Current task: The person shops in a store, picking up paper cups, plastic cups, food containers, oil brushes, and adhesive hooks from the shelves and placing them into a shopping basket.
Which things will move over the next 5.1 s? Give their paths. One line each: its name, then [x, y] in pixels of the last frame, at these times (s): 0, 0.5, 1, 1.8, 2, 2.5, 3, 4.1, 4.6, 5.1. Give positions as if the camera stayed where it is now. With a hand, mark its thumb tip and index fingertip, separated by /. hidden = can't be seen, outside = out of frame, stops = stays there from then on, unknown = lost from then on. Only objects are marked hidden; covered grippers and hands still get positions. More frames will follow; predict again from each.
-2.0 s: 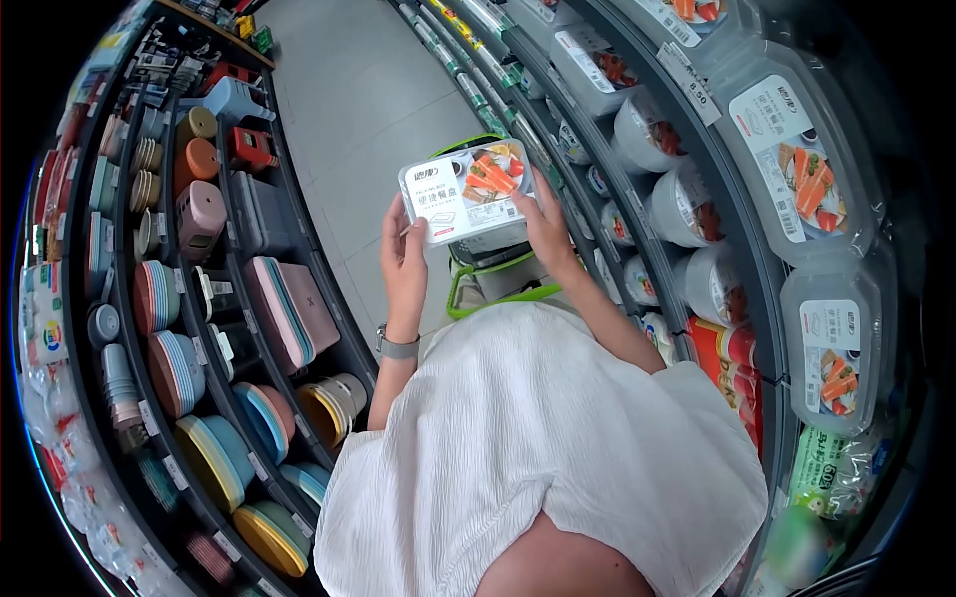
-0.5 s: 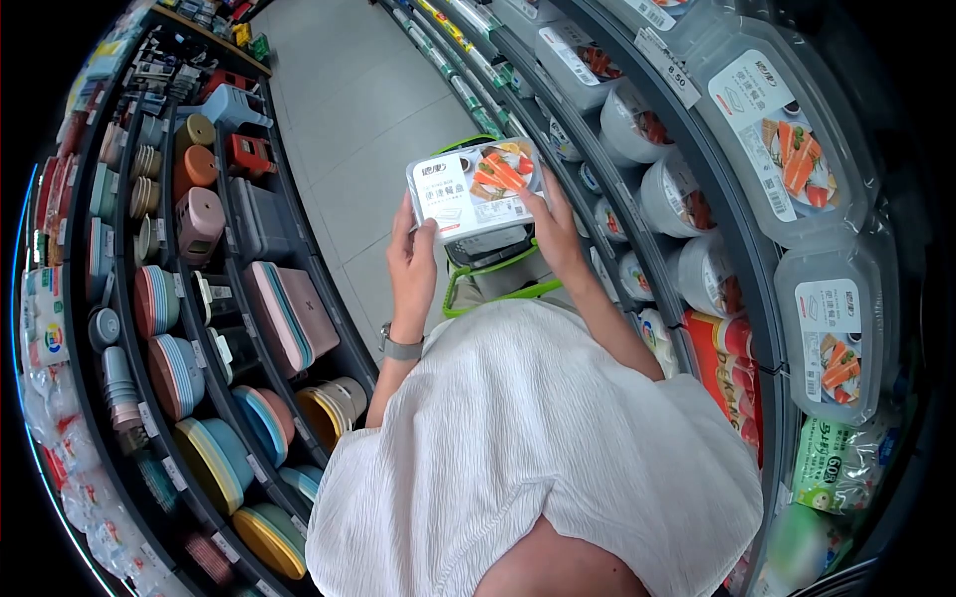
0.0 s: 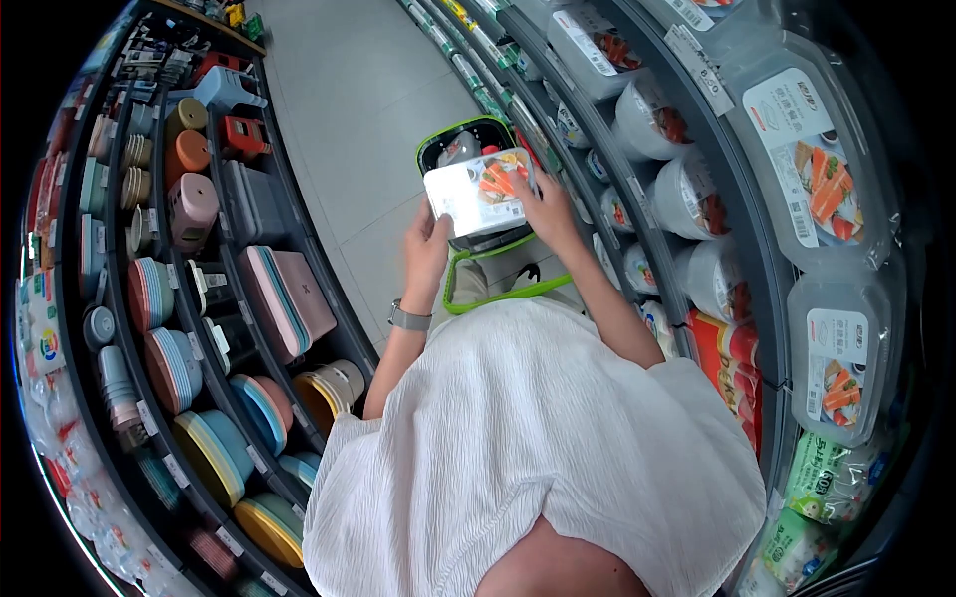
clear rectangular food container with white label: [481, 193] [476, 243] [479, 228] [468, 207] [474, 211] [474, 211] [470, 215] [441, 216] [433, 206] [421, 175]
black shopping basket with green handle: [466, 154] [466, 154] [466, 154] [466, 154] [466, 154] [451, 153] [471, 174] [436, 181] [423, 168] [405, 143]
left hand: [446, 216]/[438, 195] [449, 234]/[440, 237] [441, 198]/[439, 221] [447, 203]/[443, 207] [452, 218]/[452, 221] [492, 282]/[483, 300] [471, 309]/[458, 304] [449, 321]/[450, 318] [438, 316]/[440, 314] [428, 274]/[426, 274]
right hand: [513, 177]/[525, 165] [480, 213]/[499, 231] [476, 185]/[492, 201] [478, 175]/[486, 184] [485, 206]/[491, 215] [532, 265]/[555, 276] [542, 295]/[550, 287] [519, 284]/[523, 279] [503, 281]/[509, 277] [497, 238]/[503, 235]

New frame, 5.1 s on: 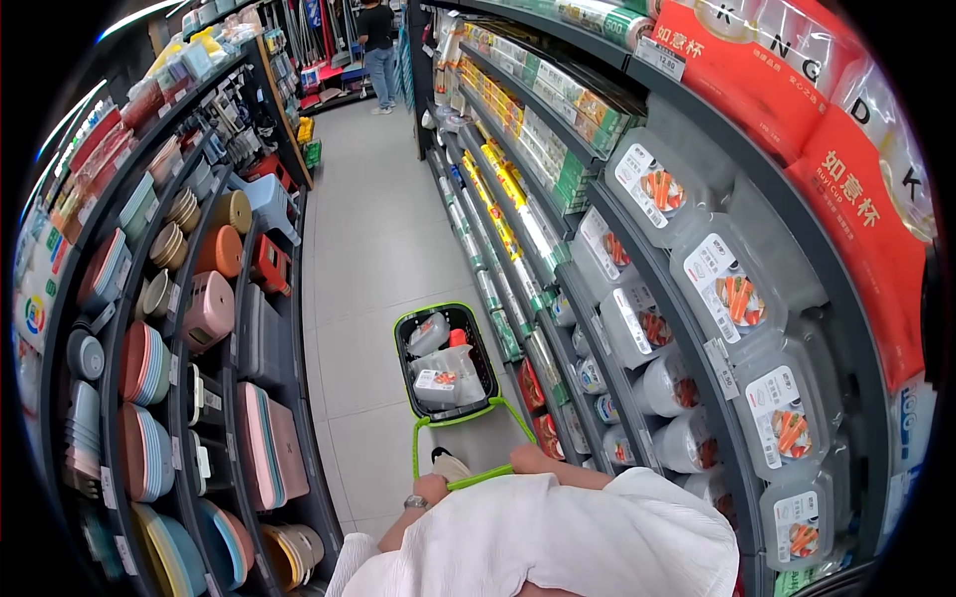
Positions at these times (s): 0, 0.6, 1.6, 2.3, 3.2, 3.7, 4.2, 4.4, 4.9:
clear rectangular food container with white label: [435, 385] [427, 353] [422, 319] [412, 284] [388, 242] [383, 231] [383, 208] [384, 195] [387, 183]
black shopping basket with green handle: [445, 363] [423, 329] [415, 286] [409, 243] [382, 198] [378, 185] [388, 162] [392, 150] [392, 139]
left hand: [447, 488]/[444, 488] [426, 442]/[421, 441] [419, 387]/[418, 388] [420, 332]/[417, 335] [350, 259]/[351, 254] [332, 243]/[334, 239] [339, 206]/[341, 204] [346, 192]/[348, 191] [346, 176]/[347, 174]
right hand: [515, 467]/[519, 465] [491, 422]/[492, 420] [481, 370]/[484, 364] [478, 312]/[480, 312] [407, 253]/[410, 254] [378, 237]/[380, 236] [381, 205]/[385, 207] [384, 187]/[389, 188] [378, 173]/[383, 175]

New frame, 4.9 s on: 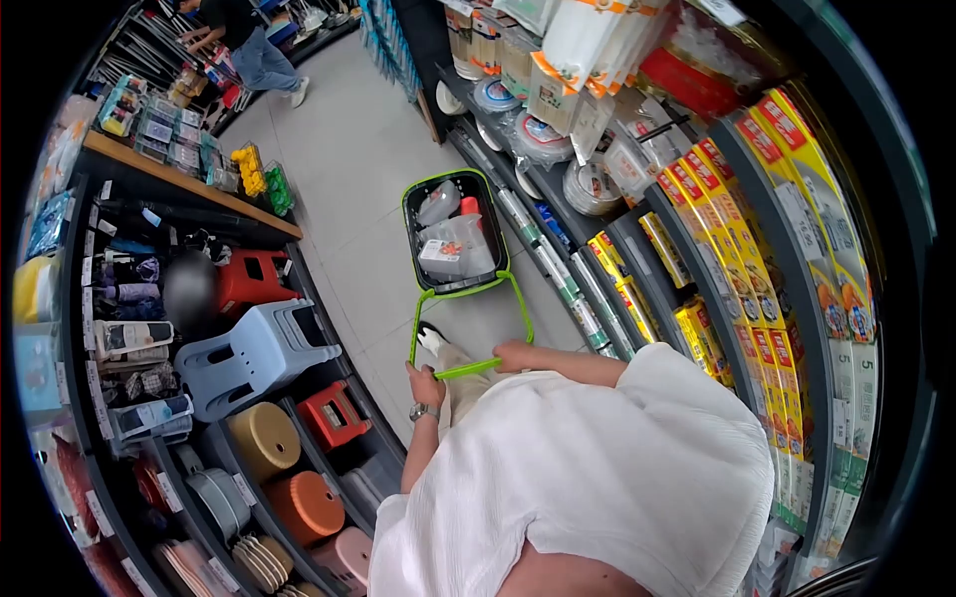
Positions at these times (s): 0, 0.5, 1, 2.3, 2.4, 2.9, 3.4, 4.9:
clear rectangular food container with white label: [441, 255] [425, 235] [407, 231] [385, 199] [381, 188] [384, 205] [394, 238] [400, 165]
black shopping basket with green handle: [456, 233] [402, 208] [378, 190] [361, 152] [357, 149] [364, 173] [365, 213] [375, 135]
left hand: [432, 378]/[429, 369] [379, 297]/[373, 289] [341, 242]/[336, 232] [295, 172]/[301, 172] [293, 160]/[297, 160] [311, 170]/[316, 173] [303, 204]/[307, 211] [330, 92]/[332, 94]
right hand: [497, 371]/[501, 361] [441, 300]/[453, 291] [404, 254]/[414, 248] [326, 226]/[335, 228] [306, 214]/[317, 217] [320, 226]/[328, 232] [301, 277]/[304, 285] [294, 138]/[296, 146]

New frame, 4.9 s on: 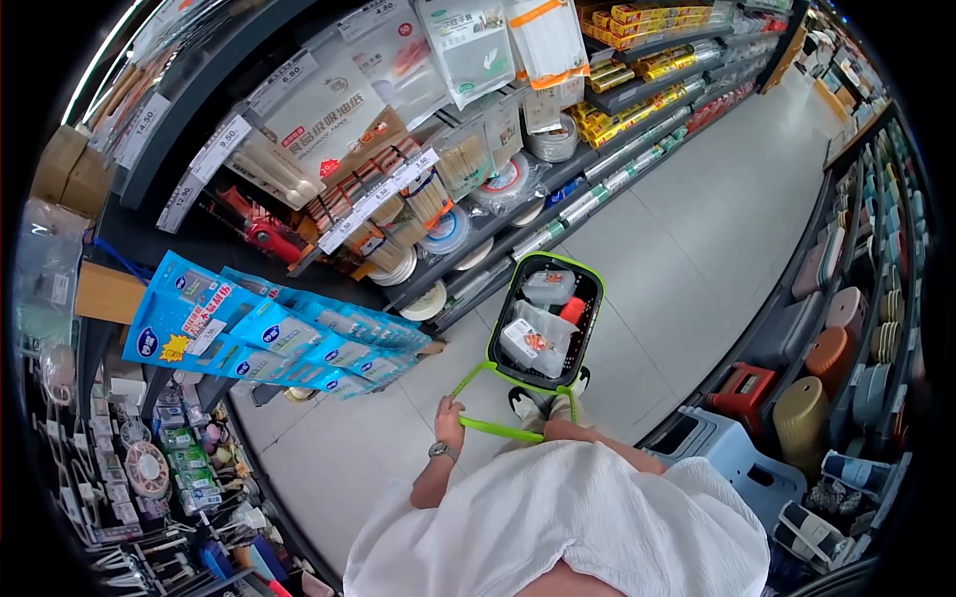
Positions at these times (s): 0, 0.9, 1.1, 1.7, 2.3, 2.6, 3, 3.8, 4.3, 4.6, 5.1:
clear rectangular food container with white label: [523, 340] [555, 311] [554, 311] [552, 307] [554, 311] [545, 314] stops
black shopping basket with green handle: [547, 321] [588, 291] [594, 294] [605, 293] [596, 292] [574, 295] [536, 299] stops
pack of two cream oil brushes: [273, 169] [273, 169] [273, 169] [273, 169] [273, 169] [273, 169] [273, 169] [279, 165] [282, 180] stops
left hand: [457, 414]/[463, 408] [515, 386]/[525, 381] [499, 366]/[508, 364] [511, 357]/[511, 332] [520, 362]/[518, 331] [505, 335]/[511, 323] [426, 274]/[424, 261] [288, 195]/[256, 193] [276, 206]/[266, 202] [260, 214]/[254, 208] [279, 221]/[269, 217]
right hand: [542, 443]/[549, 441] [591, 425]/[595, 425] [568, 419]/[575, 418] [554, 396]/[559, 391] [576, 384]/[577, 377] [570, 359]/[578, 362] [530, 308]/[539, 313] [290, 177]/[299, 156] [285, 177]/[293, 185] [275, 175]/[275, 185] [293, 192]/[289, 193]

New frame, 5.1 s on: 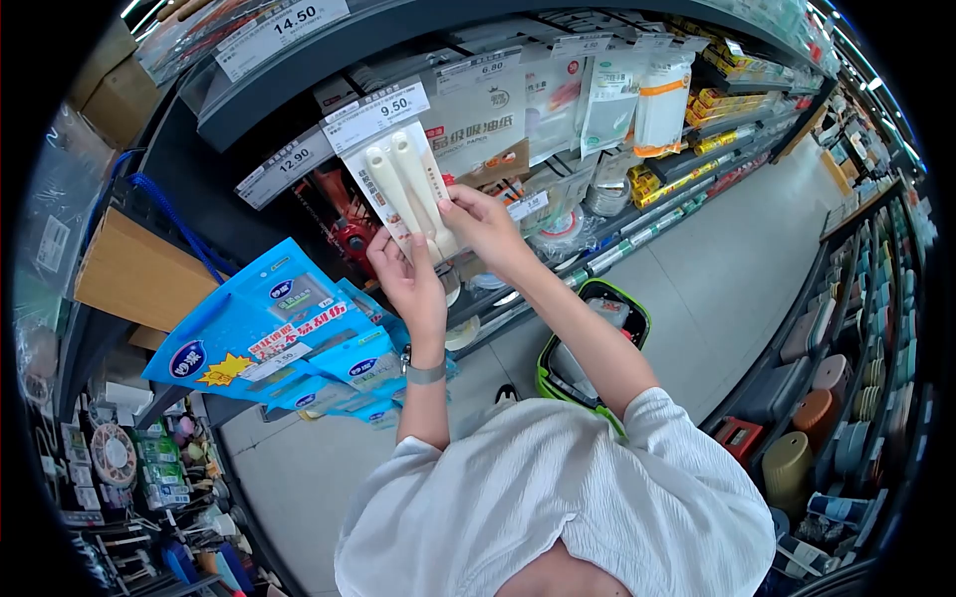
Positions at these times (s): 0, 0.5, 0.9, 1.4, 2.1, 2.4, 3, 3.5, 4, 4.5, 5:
pack of two cream oil brushes: [408, 188] [571, 313] [639, 323] [675, 333] [651, 305] [650, 306] [647, 319] [654, 312] [653, 306] [658, 327] [687, 360]
left hand: [419, 235]/[397, 225] [557, 329]/[555, 326] [616, 331]/[618, 328] [640, 370]/[645, 353] [631, 356]/[630, 330] [629, 355]/[627, 331] [626, 352]/[625, 329] [629, 363]/[630, 334] [624, 364]/[627, 339] [632, 368]/[635, 346] [670, 388]/[672, 371]
right hand: [443, 205]/[430, 204] [595, 321]/[582, 325] [653, 345]/[644, 339] [686, 354]/[678, 346] [641, 366]/[642, 350] [643, 365]/[643, 349] [645, 364]/[640, 351] [642, 370]/[642, 354] [636, 372]/[639, 355] [647, 377]/[647, 364] [678, 391]/[671, 385]

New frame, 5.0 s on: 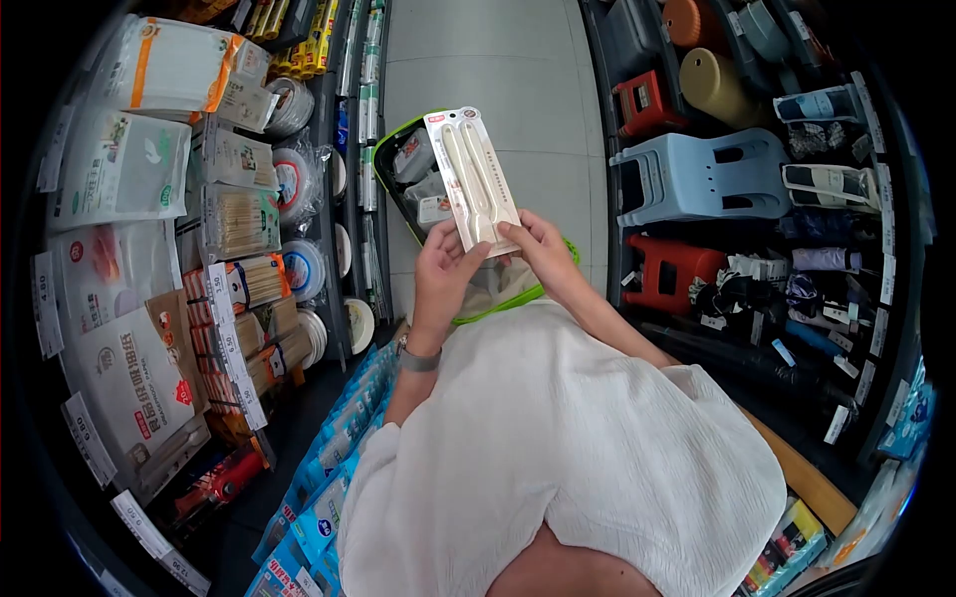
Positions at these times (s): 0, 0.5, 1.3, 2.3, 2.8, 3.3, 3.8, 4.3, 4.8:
clear rectangular food container with white label: [433, 212] [433, 212] [433, 212] [456, 193] [458, 207] [441, 223] [443, 230] [468, 275] [502, 285]
black shopping basket with green handle: [427, 179] [427, 179] [427, 179] [469, 146] [476, 171] [459, 199] [461, 214] [494, 265] [532, 282]
pack of two cream oil brushes: [474, 184] [488, 176] [466, 145] [508, 136] hidden hidden hidden hidden hidden
left hand: [485, 245]/[471, 218] [496, 209]/[493, 202] [476, 170]/[468, 175] [488, 281]/[472, 286] [470, 282]/[459, 282] [458, 341]/[447, 334] [466, 365]/[457, 359] [493, 390]/[485, 385] [519, 415]/[512, 409]
right hand: [502, 226]/[491, 222] [505, 196]/[506, 204] [479, 166]/[485, 171] [541, 218]/[553, 230] [540, 252]/[540, 246] [528, 322]/[529, 316] [540, 349]/[537, 334] [582, 402]/[583, 376] [585, 411]/[585, 408]

